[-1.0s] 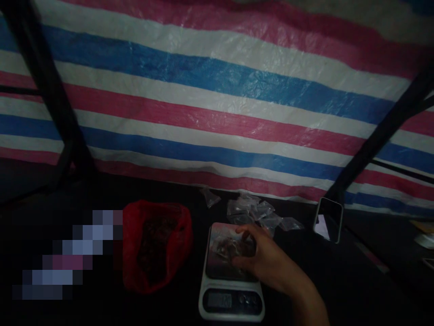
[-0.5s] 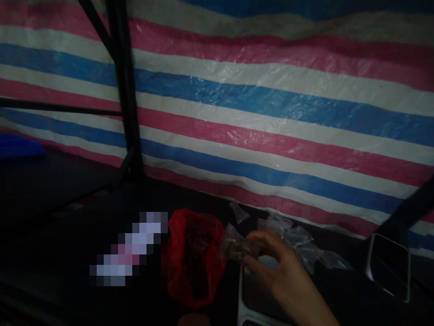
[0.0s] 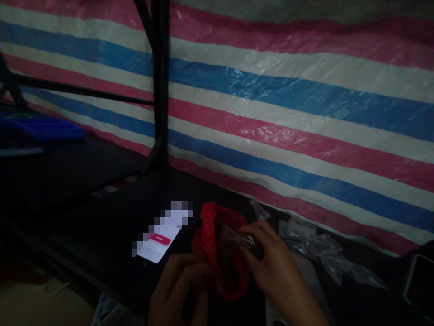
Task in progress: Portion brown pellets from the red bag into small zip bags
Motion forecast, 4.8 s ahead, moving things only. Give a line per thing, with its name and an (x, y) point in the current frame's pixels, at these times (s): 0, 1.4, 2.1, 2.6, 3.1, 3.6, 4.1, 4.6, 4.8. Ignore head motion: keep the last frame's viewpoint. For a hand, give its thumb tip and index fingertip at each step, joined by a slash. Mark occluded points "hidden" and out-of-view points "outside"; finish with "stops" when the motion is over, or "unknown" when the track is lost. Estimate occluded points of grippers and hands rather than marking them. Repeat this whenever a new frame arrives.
small clear zip bag: (239, 243) (309, 285) (306, 289) (305, 287) (303, 285) (302, 283) (306, 289) (256, 270) (214, 265)
right hand: (244, 247)/(233, 234) (320, 257)/(311, 262) (310, 278)/(316, 290) unknown

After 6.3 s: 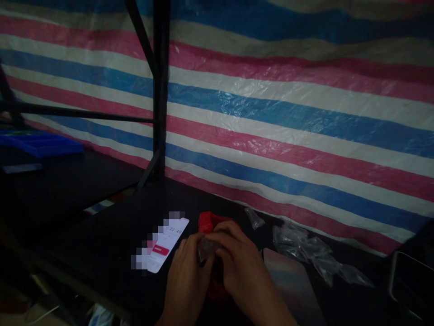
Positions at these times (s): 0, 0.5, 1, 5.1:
small clear zip bag: (204, 251) (191, 251) (218, 256) (228, 243)
left hand: (209, 249)/(209, 240) (205, 240)/(196, 234) (211, 230)/(224, 230) unknown
right hand: (222, 252)/(197, 244) (222, 243)/(216, 225) (221, 283)/(219, 248) (227, 245)/(223, 239)

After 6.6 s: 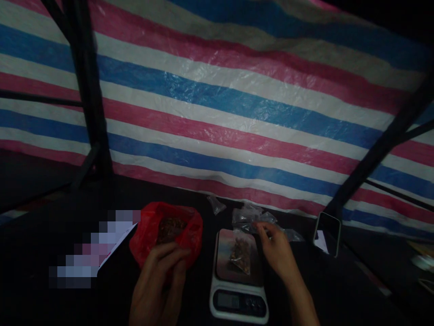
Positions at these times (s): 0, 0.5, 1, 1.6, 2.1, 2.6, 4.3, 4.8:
small clear zip bag: (240, 253) (240, 253) (240, 253) (202, 250) (173, 254) (173, 254) (240, 252) (236, 249)
left hand: (177, 259)/(189, 253) (192, 264)/(204, 259) (192, 264)/(203, 258) (194, 267)/(196, 248) (171, 244)/(176, 249) (166, 241)/(178, 244) unknown
right hand: (257, 224)/(251, 227) (259, 226)/(252, 230) (254, 231)/(249, 234) (206, 223)/(201, 227) (174, 222)/(169, 220) (176, 225)/(171, 222) (259, 222)/(253, 225) (230, 240)/(241, 228)

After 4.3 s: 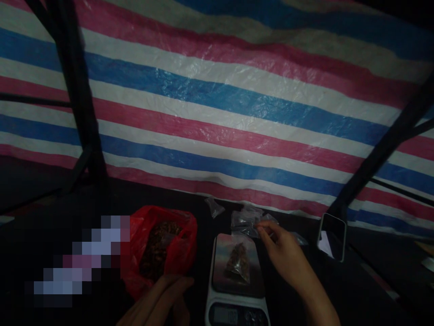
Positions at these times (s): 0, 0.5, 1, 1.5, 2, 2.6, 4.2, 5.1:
small clear zip bag: (238, 260) (234, 257) (188, 240) (167, 254) (173, 256) (171, 260) hidden hidden
small clear zip bag: hidden hidden hidden hidden hidden hidden (199, 238) (194, 278)
right hand: (258, 226)/(252, 230) (228, 246)/(240, 232) (189, 239)/(191, 210) (182, 235)/(182, 244) (181, 237)/(184, 245) (176, 239)/(172, 246) (201, 228)/(206, 227) (177, 279)/(178, 281)

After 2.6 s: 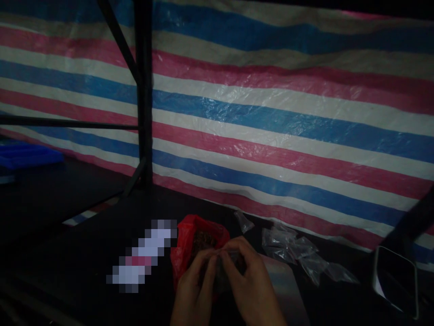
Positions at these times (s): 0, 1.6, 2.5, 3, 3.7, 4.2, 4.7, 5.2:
small clear zip bag: hidden (243, 253) (241, 295) (195, 278) (176, 280) (188, 263) (193, 264) (174, 262)
small clear scoop cup: hidden hidden hidden hidden (202, 261) (208, 244) (203, 250) (213, 248)
left hand: (216, 257)/(220, 253) (260, 304)/(245, 259) (237, 286)/(244, 265) (196, 285)/(196, 259) (190, 277)/(181, 257) (191, 262)/(190, 247) (200, 260)/(198, 250) (183, 253)/(174, 258)
right hand: (222, 251)/(218, 257) (247, 244)/(247, 243) (230, 293)/(228, 295) (206, 254)/(199, 239) (207, 272)/(193, 258) (209, 255)/(203, 239) (210, 258)/(181, 253) (224, 257)/(206, 246)

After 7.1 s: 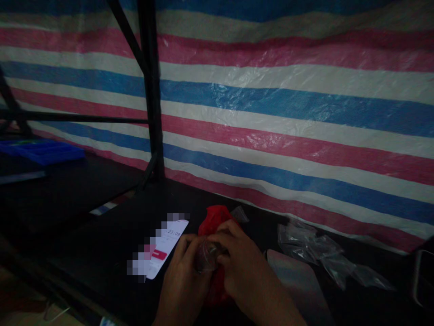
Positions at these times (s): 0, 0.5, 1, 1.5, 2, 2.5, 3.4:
small clear zip bag: (205, 257) (196, 255) (182, 253) (188, 253) (201, 257) (197, 255) (188, 272)
small clear scoop cup: (217, 248) (221, 234) (219, 254) (216, 250) (215, 248) (216, 233) (222, 257)
left hand: (209, 253)/(212, 248) (201, 244)/(200, 245) (199, 252)/(193, 248) (206, 246)/(196, 251) (200, 260)/(207, 249) (205, 244)/(203, 243) (209, 264)/(198, 265)
right hand: (223, 260)/(197, 250) (228, 244)/(212, 233) (234, 264)/(212, 251) (217, 259)/(205, 248) (220, 257)/(202, 247) (221, 243)/(206, 230) (238, 276)/(217, 260)

